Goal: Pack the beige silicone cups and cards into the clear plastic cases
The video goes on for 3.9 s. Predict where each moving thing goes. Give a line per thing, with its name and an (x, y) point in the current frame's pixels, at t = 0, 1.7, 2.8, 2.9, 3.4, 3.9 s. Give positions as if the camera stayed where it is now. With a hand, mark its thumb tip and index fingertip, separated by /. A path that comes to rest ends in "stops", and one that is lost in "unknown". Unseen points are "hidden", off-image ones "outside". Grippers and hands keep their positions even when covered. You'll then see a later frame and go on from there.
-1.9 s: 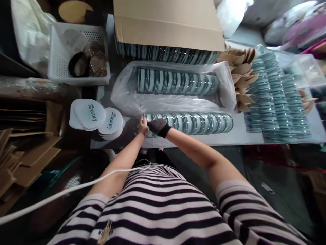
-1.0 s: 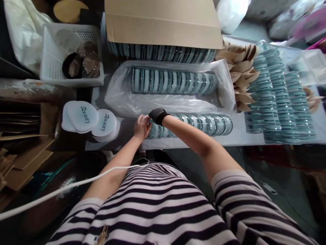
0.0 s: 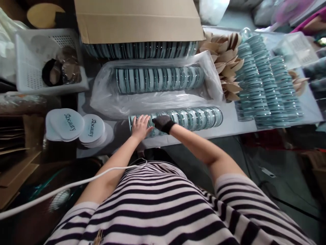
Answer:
left hand: (153, 126)/(151, 116) (171, 127)/(171, 116) (180, 127)/(180, 115) (179, 127)/(181, 115) (188, 124)/(187, 112) (189, 124)/(188, 112)

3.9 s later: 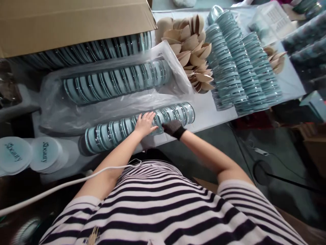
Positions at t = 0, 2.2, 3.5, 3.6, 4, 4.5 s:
long row of clear plastic cases: (140, 127) (133, 126) (126, 129) (127, 129) (126, 130) (121, 132)
left hand: (157, 126)/(155, 113) (163, 126)/(161, 116) (177, 123)/(174, 111) (177, 123)/(174, 111) (179, 123)/(176, 111) (184, 122)/(183, 110)
right hand: (163, 128)/(162, 127) (167, 113)/(166, 112) (175, 108)/(173, 107) (177, 112)/(175, 110) (183, 130)/(182, 129) (184, 106)/(188, 108)

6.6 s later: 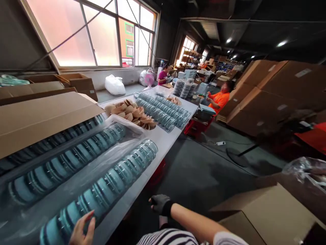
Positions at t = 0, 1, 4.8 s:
short row of clear plastic cases: (182, 117) (182, 117) (190, 114)
left hand: (103, 194)/(104, 187) (171, 130)/(168, 128) (188, 111)/(183, 113)
right hand: (151, 210)/(147, 203) (186, 134)/(183, 133) unknown

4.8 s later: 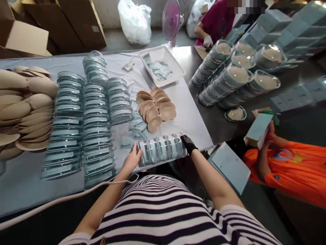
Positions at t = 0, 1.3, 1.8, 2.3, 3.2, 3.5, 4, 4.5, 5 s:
short row of clear plastic cases: (160, 150) (152, 148) stops
bunch of small white printed cards: (160, 70) hidden (135, 119) (131, 123) (148, 131) (168, 122) (163, 124) (157, 126) (151, 129)
small stack of beige silicone cups: (167, 112) (167, 112) (167, 112) (167, 112) (167, 112) (167, 112) (167, 114) (158, 124) (185, 131)
left hand: (141, 150)/(135, 144) (150, 142)/(147, 138) (145, 142)/(144, 138) (134, 128)/(126, 123) (145, 127)/(143, 130) (164, 113)/(162, 111) (174, 109)/(173, 106) (150, 112)/(164, 110) (176, 137)/(177, 135)

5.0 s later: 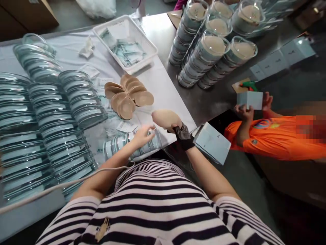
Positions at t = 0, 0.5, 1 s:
short row of clear plastic cases: (131, 145) (138, 139) (138, 139)
small stack of beige silicone cups: (166, 119) (171, 131) (167, 135)
right hand: (170, 121)/(169, 117) (175, 138)/(175, 132) (169, 138)/(171, 132)

